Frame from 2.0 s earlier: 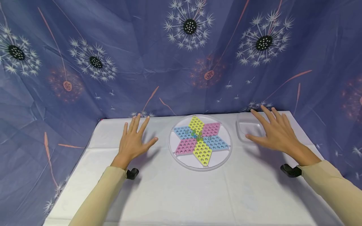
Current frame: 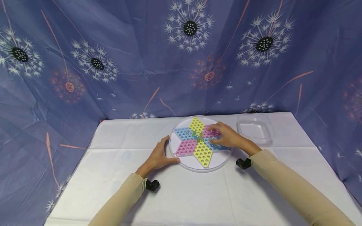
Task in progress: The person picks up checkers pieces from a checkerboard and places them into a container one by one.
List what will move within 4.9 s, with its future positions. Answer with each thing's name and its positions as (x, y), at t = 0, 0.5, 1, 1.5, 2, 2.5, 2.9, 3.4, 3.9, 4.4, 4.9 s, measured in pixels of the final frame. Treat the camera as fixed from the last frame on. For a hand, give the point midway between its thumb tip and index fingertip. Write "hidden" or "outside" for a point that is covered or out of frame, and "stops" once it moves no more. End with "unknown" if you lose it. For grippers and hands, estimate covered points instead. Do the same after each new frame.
blue glass marble: (210, 139) (210, 139) (210, 139) (211, 139) (211, 136) (210, 126) (210, 119) (210, 119) (217, 118) (234, 116) (247, 115)
right hand: (212, 136) (214, 140) (214, 140) (214, 140) (214, 137) (214, 127) (214, 121) (214, 121) (222, 118) (239, 117) (251, 116)

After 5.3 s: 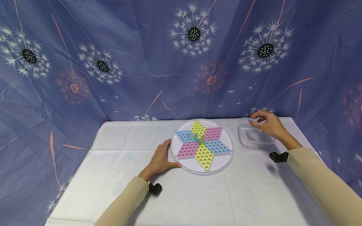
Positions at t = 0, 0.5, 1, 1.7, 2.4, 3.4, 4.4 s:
blue glass marble: (250, 119) (248, 123) (247, 127) hidden hidden hidden hidden
right hand: (254, 120) (251, 125) (250, 129) (249, 128) (250, 126) (248, 115) (225, 118)

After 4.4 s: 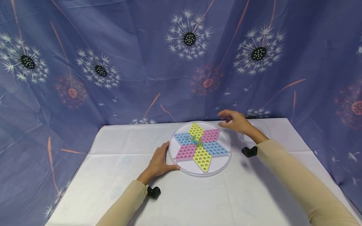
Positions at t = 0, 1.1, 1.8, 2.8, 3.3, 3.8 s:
yellow glass marble: (200, 142) (200, 142) (200, 142) (201, 139) (202, 135) (203, 127)
right hand: (222, 120) (204, 135) (204, 140) (204, 140) (206, 136) (207, 128)

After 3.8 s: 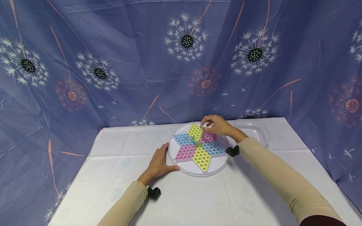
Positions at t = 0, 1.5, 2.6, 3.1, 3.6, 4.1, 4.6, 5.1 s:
yellow glass marble: (201, 127) (215, 122) (240, 122) (241, 125) (241, 128) (240, 129) hidden hidden
right hand: (205, 128) (218, 124) (244, 123) (245, 126) (245, 129) stops

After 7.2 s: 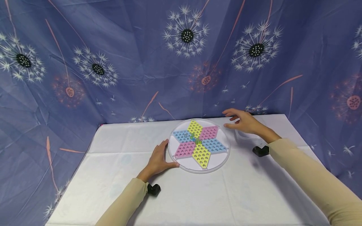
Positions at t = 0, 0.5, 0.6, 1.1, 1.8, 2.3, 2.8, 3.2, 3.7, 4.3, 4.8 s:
green glass marble: (200, 143) (200, 143) (200, 143) (200, 143) (200, 143) (200, 143) (200, 143) (200, 142) (200, 142) (201, 134) (201, 127)
right hand: (227, 120) (218, 124) (216, 125) (208, 131) (204, 138) (203, 142) (204, 143) (204, 143) (204, 143) (205, 135) (205, 128)

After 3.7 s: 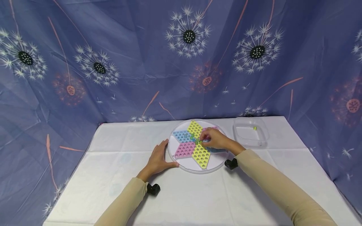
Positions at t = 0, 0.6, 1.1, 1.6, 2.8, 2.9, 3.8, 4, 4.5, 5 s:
green glass marble: (200, 143) (201, 135) (201, 127) (200, 128) (223, 119) (226, 119) (244, 117) (245, 118) (242, 120) (239, 125)
right hand: (204, 144) (206, 136) (205, 129) (204, 128) (227, 121) (229, 120) (248, 118) (248, 118) (246, 121) (243, 126)

